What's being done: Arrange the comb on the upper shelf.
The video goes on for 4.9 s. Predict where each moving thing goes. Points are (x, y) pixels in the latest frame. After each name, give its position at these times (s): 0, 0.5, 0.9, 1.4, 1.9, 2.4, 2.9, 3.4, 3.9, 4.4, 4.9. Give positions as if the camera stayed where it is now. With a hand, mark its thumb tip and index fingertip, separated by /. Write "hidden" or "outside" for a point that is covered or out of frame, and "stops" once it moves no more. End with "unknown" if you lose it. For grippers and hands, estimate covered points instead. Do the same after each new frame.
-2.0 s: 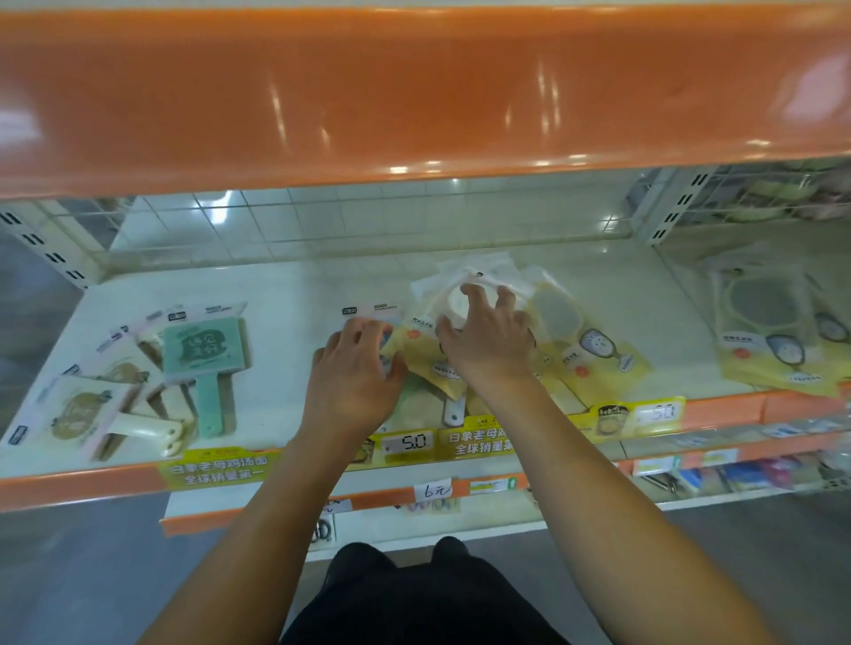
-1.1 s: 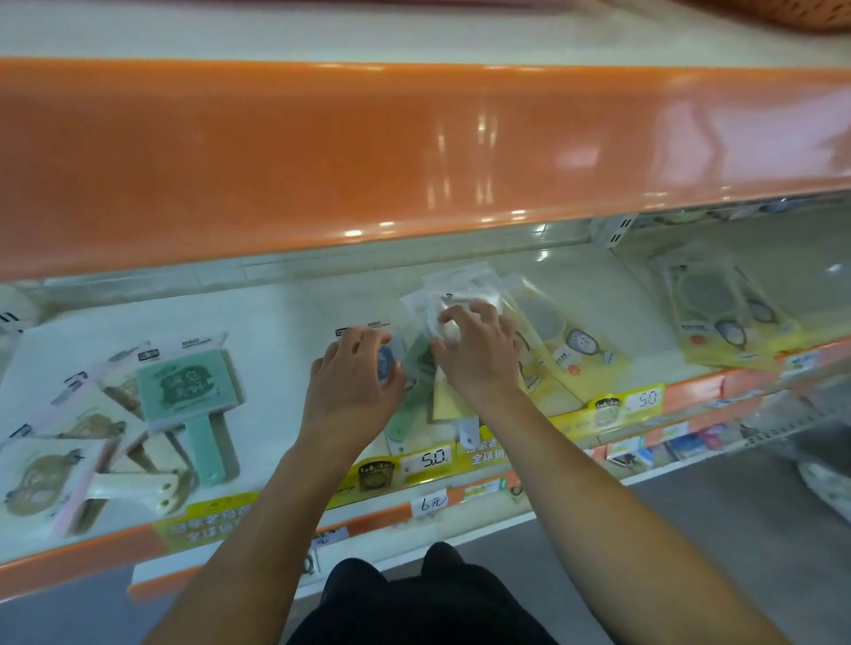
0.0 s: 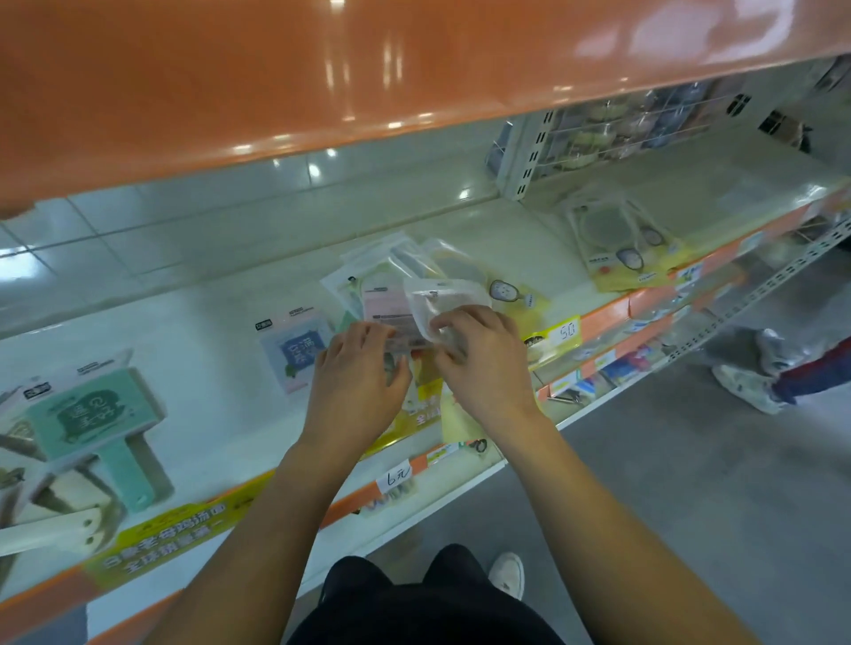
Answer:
round mirror in clear and yellow pouch: (456, 354) (593, 349) (641, 337) (641, 297) (624, 256) (600, 249) (610, 245) stops
left hand: (402, 357)/(390, 335) (560, 343)/(537, 327) (613, 338)/(594, 321) (614, 296)/(597, 283) (589, 276)/(574, 263) (612, 255)/(583, 251) (590, 272)/(568, 261) (536, 300)/(508, 293) (453, 330)/(423, 320) (409, 358)/(383, 346) (409, 377)/(384, 365)
right hand: (440, 348)/(435, 327) (589, 338)/(582, 320) (642, 326)/(635, 304) (639, 280)/(634, 263) (621, 242)/(615, 230) (609, 232)/(608, 225) (597, 243)/(587, 224) (542, 279)/(526, 254) (471, 304)/(458, 277) (431, 336)/(427, 303) (434, 342)/(430, 311)

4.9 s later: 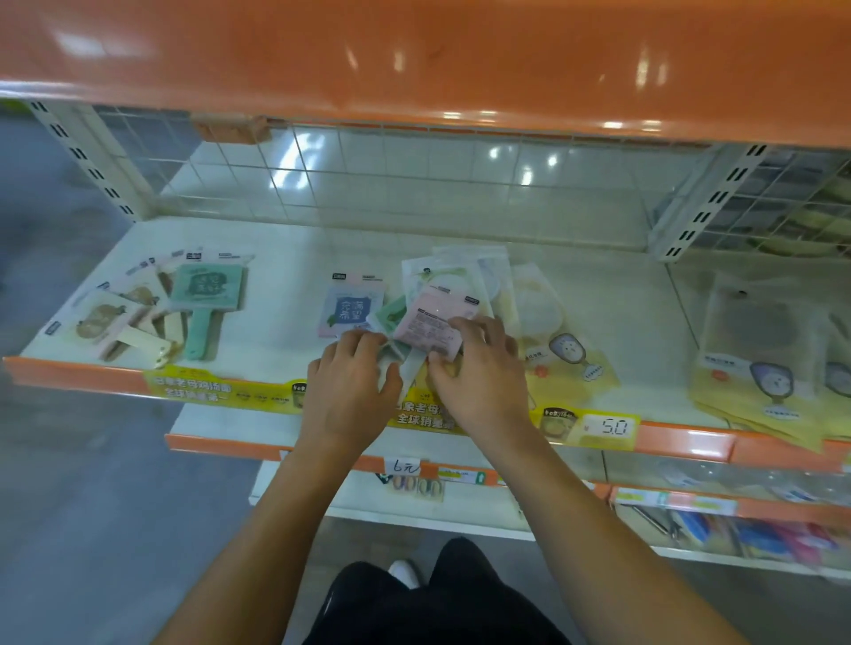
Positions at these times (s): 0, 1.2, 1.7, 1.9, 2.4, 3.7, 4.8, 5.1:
light blue hand mirror in pink sleeve: (433, 327) (433, 327) (428, 328) (431, 333) (423, 327) (228, 375) (142, 294) (149, 293)
left hand: (392, 368)/(381, 347) (339, 323)/(338, 299) (345, 325)/(342, 308) (351, 327)/(345, 310) (363, 329)/(354, 312) (160, 411)/(140, 391) (54, 333)/(53, 318) (54, 330)/(53, 314)
right hand: (436, 351)/(455, 323) (394, 318)/(423, 292) (383, 333)/(410, 304) (394, 329)/(430, 309) (389, 327)/(408, 303) (194, 402)/(200, 339) (89, 305)/(125, 262) (81, 311)/(131, 271)

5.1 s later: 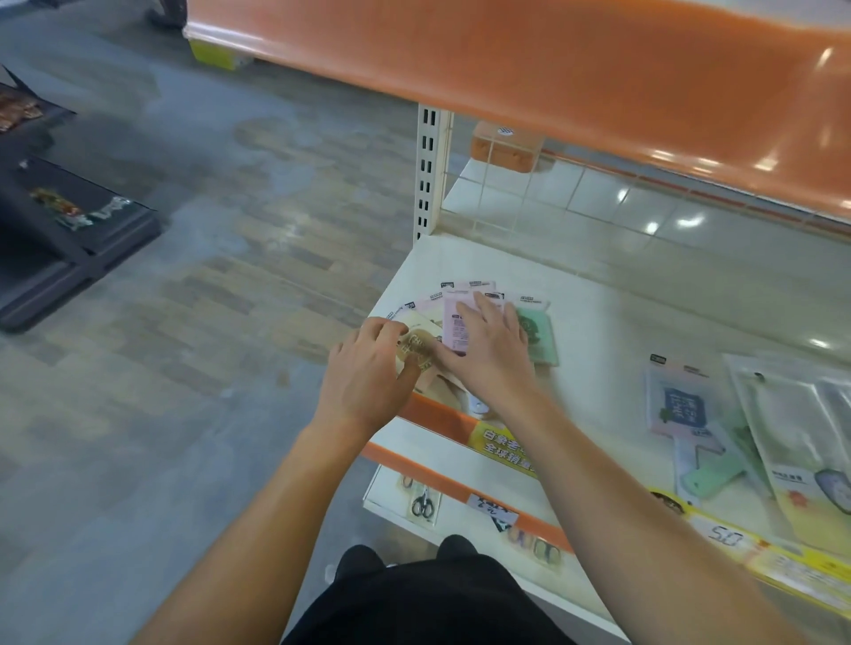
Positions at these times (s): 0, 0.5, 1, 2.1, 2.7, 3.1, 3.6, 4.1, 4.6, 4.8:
green round mirror in clear and yellow pouch: (800, 448) (800, 448) (800, 448) (800, 448) (800, 448) (793, 453) (782, 445) (779, 438) (849, 505) outside
left hand: (409, 357)/(401, 335) (456, 378)/(451, 345) (559, 427)/(558, 386) (805, 521)/(783, 476) (811, 511)/(789, 467) (801, 492)/(783, 449) (772, 471)/(758, 432) (753, 455)/(744, 420) (802, 511)/(799, 473) outside/(842, 497)
right hand: (428, 340)/(460, 303) (496, 369)/(506, 342) (596, 428)/(611, 404) (835, 534)/(835, 498) (816, 511)/(831, 470) (774, 471)/(811, 432) (765, 465)/(781, 434) (791, 470)/(785, 442) outside outside

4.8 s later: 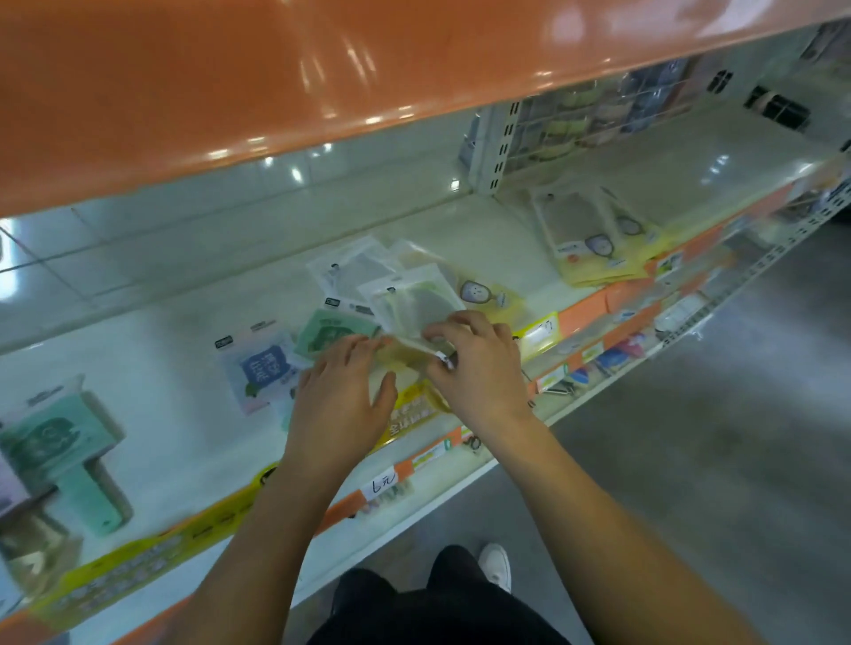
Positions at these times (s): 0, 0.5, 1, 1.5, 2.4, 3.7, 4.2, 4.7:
green round mirror in clear and yellow pouch: (432, 332) (532, 320) (565, 313) (553, 309) (544, 290) (561, 243) (570, 239) (570, 239)
left hand: (390, 375)/(380, 347) (525, 354)/(502, 332) (570, 347)/(543, 328) (551, 341)/(534, 318) (531, 313)/(520, 293) (556, 272)/(533, 260) (570, 271)/(540, 260) (530, 309)/(498, 300)
right hand: (432, 361)/(425, 336) (542, 346)/(535, 323) (582, 340)/(574, 318) (573, 332)/(564, 312) (557, 304)/(552, 289) (570, 247)/(564, 229) (574, 266)/(561, 245) (533, 292)/(513, 272)

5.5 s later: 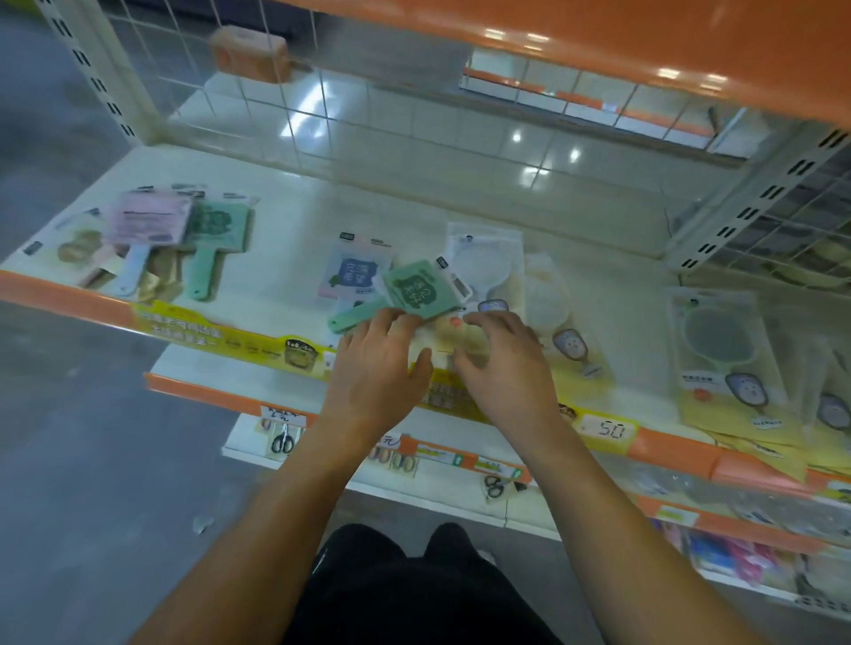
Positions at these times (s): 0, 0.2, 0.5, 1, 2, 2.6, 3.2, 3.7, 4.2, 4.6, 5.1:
mint green square hand mirror: (412, 291) (412, 291) (412, 291) (402, 295) (395, 295) (382, 293) (334, 294) (329, 290) (275, 284) (210, 260) (101, 212)
left hand: (424, 354)/(413, 327) (385, 350)/(377, 321) (354, 342)/(348, 313) (339, 337)/(332, 307) (343, 313)/(329, 291) (306, 300)/(304, 273) (234, 302)/(237, 277) (251, 299)/(249, 274) (187, 315)/(178, 296) (121, 302)/(109, 281) outside
right hand: (462, 348)/(467, 317) (423, 343)/(434, 313) (393, 342)/(409, 311) (379, 323)/(399, 290) (367, 315)/(390, 267) (355, 310)/(376, 274) (296, 314)/(323, 279) (300, 310)/(324, 275) (256, 307)/(272, 274) (192, 284)/(208, 250) (82, 236)/(98, 205)

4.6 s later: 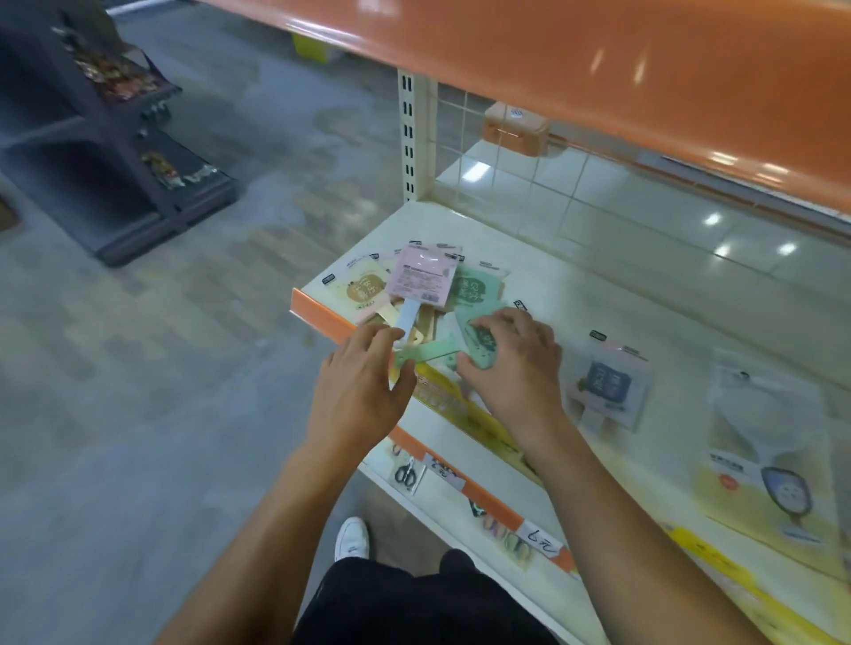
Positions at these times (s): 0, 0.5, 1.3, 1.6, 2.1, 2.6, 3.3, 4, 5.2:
mint green square hand mirror: (476, 332) (408, 270) (381, 264) (386, 253) (386, 253) (403, 260) stops
left hand: (408, 362)/(400, 337) (324, 295)/(325, 278) (307, 280)/(305, 265) (309, 275)/(305, 259) (306, 268)/(305, 252) (319, 272)/(318, 256) (326, 277)/(327, 257) (399, 311)/(405, 290) (573, 438)/(569, 404)
right hand: (459, 355)/(477, 323) (379, 284)/(395, 257) (367, 275)/(365, 252) (380, 264)/(367, 242) (352, 257)/(367, 240) (365, 271)/(384, 250) (375, 261)/(393, 243) (448, 328)/(470, 312) (621, 448)/(646, 422)

